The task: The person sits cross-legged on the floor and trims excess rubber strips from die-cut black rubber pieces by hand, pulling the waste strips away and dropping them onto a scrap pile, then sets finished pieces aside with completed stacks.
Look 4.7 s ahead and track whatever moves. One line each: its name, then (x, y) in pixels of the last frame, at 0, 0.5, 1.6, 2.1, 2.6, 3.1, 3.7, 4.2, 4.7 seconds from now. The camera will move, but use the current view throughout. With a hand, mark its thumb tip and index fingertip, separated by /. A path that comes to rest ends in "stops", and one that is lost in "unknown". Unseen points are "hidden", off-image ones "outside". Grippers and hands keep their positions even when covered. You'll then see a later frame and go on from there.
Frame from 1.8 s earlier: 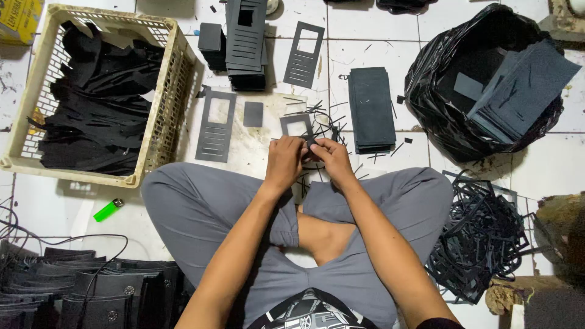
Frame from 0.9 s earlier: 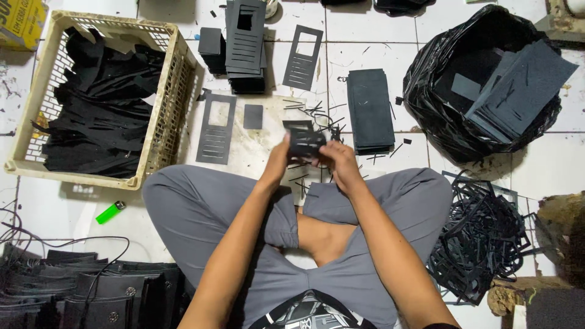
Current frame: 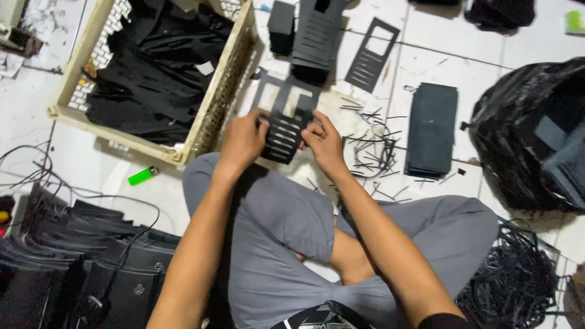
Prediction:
black slotted rubber panel with window: (289, 123) (263, 115) stops
thin bunch of die-cut rubber sheets: (431, 128) (431, 128) (431, 128) (431, 128) (425, 127) (438, 130) (388, 159) (370, 169) (365, 167)
small grey rubber rectangle: (551, 133) (551, 133) (551, 133) (551, 133) (551, 133) (551, 133) (534, 123) (522, 117) (522, 119)
left hand: (266, 124)/(267, 118) (242, 118)/(241, 118) (331, 144)/(334, 139) (407, 168)/(413, 154) (406, 169)/(415, 156) (407, 162)/(429, 143) (365, 169)/(386, 158) (359, 183)/(359, 178) (357, 185)/(352, 182)
right hand: (305, 133)/(313, 111) (275, 121)/(280, 113) (429, 164)/(427, 159) (439, 168)/(436, 162) (439, 161)/(443, 156) (448, 158)/(459, 138) (525, 132)/(538, 117) (520, 132)/(527, 119) (525, 131)/(534, 113)

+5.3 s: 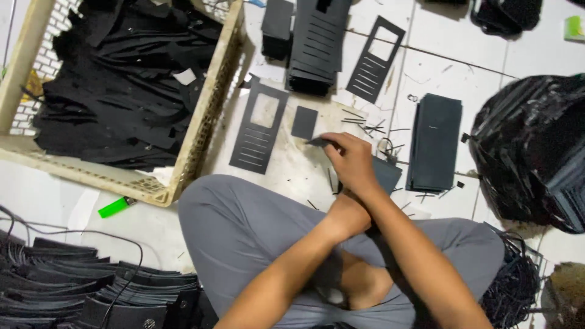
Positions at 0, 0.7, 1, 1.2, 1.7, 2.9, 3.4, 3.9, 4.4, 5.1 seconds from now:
thin bunch of die-cut rubber sheets: (379, 178) (376, 184) (380, 205) (388, 184) (372, 178) (368, 181) (373, 185) (363, 182) (356, 187) (355, 198)
small grey rubber rectangle: (319, 142) (303, 127) (307, 122) stops
bunch of small black rubber rectangles: hidden hidden hidden hidden hidden (425, 214) (407, 205) (395, 198) (390, 201) (418, 192)
left hand: (370, 213)/(363, 211) (372, 209)/(365, 210) (369, 210)/(362, 212) (380, 189)/(375, 186) (365, 176)/(357, 182) (369, 167)/(363, 178) (380, 185)/(371, 179) (366, 169)/(367, 180) (362, 171)/(367, 175) (369, 181)/(357, 170)
right hand: (326, 146)/(320, 138) (302, 143)/(304, 135) (349, 138)/(348, 128) (428, 159)/(427, 151) (378, 204)/(385, 197) (433, 210)/(431, 199) (398, 196)/(399, 198) (394, 199)/(398, 197) (374, 205)/(396, 185) (430, 191)/(431, 190)

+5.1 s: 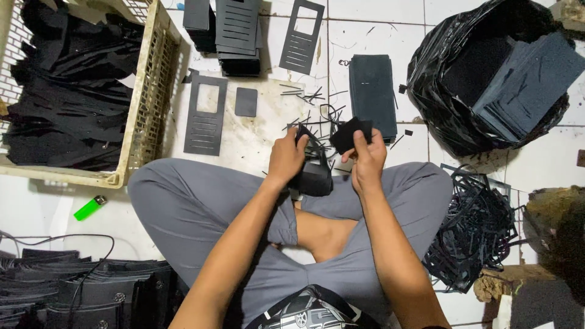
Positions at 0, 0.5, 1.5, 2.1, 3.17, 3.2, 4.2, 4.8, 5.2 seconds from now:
bunch of small black rubber rectangles: (350, 135) (326, 140) (318, 143) (315, 135) (232, 106) (232, 106) (241, 101) stops
left hand: (304, 138)/(297, 133) (320, 146)/(318, 143) (311, 137)/(307, 137) (303, 137)/(304, 135) (247, 126)/(237, 123) (247, 126)/(237, 124) (290, 150)/(288, 142) (289, 150)/(285, 142) (291, 133)/(276, 115)
right hand: (359, 131)/(362, 131) (339, 137)/(337, 128) (329, 146)/(330, 126) (329, 136)/(330, 116) (244, 99)/(236, 91) (244, 99)/(236, 91) (322, 153)/(328, 143) (316, 154)/(317, 147) (314, 153)/(318, 153)

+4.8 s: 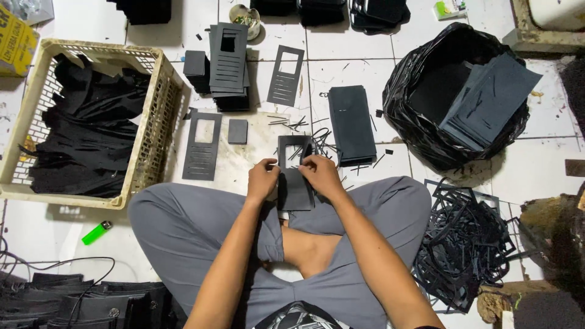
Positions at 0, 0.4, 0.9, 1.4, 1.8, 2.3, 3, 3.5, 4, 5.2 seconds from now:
black die-cut rubber panel with window: hidden (289, 165) (289, 167) (290, 170) (288, 172) (286, 171) (289, 165) (288, 171) (286, 169) (254, 144)
left hand: (278, 168)/(276, 163) (277, 152)/(265, 138) (284, 144)/(287, 143) (294, 151)/(293, 151) (295, 154)/(292, 155) (283, 142)/(284, 139) (281, 144)/(286, 145) (287, 150)/(289, 151) (273, 143)/(279, 148) (248, 146)/(252, 148)
right hand: (302, 171)/(303, 165) (297, 167)/(301, 167) (307, 150)/(300, 157) (296, 160)/(294, 162) (292, 167)/(296, 169) (287, 169)/(290, 170) (296, 146)/(312, 126) (286, 159)/(292, 158) (283, 160)/(283, 163) (296, 188)/(288, 184)

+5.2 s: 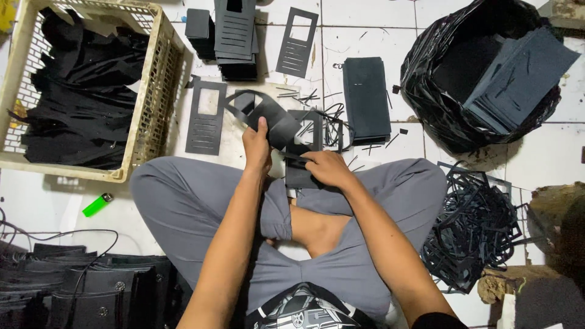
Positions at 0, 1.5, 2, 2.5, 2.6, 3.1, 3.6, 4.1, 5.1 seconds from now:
black die-cut rubber panel with window: (267, 119) (360, 189) (311, 149) (304, 142) (304, 143) (306, 142) (309, 144) (301, 143) (303, 150)
black rubber waste border strip: (320, 146) (570, 230) hidden hidden hidden hidden hidden hidden hidden
left hand: (261, 121)/(265, 123) (355, 194)/(347, 203) (306, 143)/(300, 148) (280, 133)/(286, 136) (282, 131)/(289, 137) (290, 129)/(297, 138) (299, 130)/(298, 138) (296, 137)/(296, 137) (292, 129)/(296, 139)
right hand: (311, 167)/(301, 162) (568, 246)/(568, 232) (369, 164)/(367, 149) (317, 135)/(321, 120) (317, 132)/(319, 122) (313, 127)/(312, 124) (307, 138)/(310, 139) (301, 142)/(302, 142) (304, 140)/(303, 138)

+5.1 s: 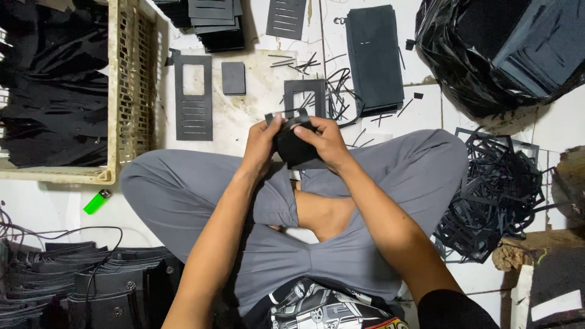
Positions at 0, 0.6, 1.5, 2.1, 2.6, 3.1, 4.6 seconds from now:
left hand: (279, 116)/(285, 125) (274, 115)/(281, 124) (286, 119)/(290, 123) (281, 119)/(284, 115) (291, 123)/(289, 120) (295, 128)/(289, 129) (286, 120)/(288, 121)
right hand: (293, 130)/(292, 126) (300, 119)/(300, 119) (294, 136)/(295, 136) (289, 128)/(292, 130) (288, 135)/(293, 132) (295, 139)/(300, 138) (297, 129)/(295, 131)

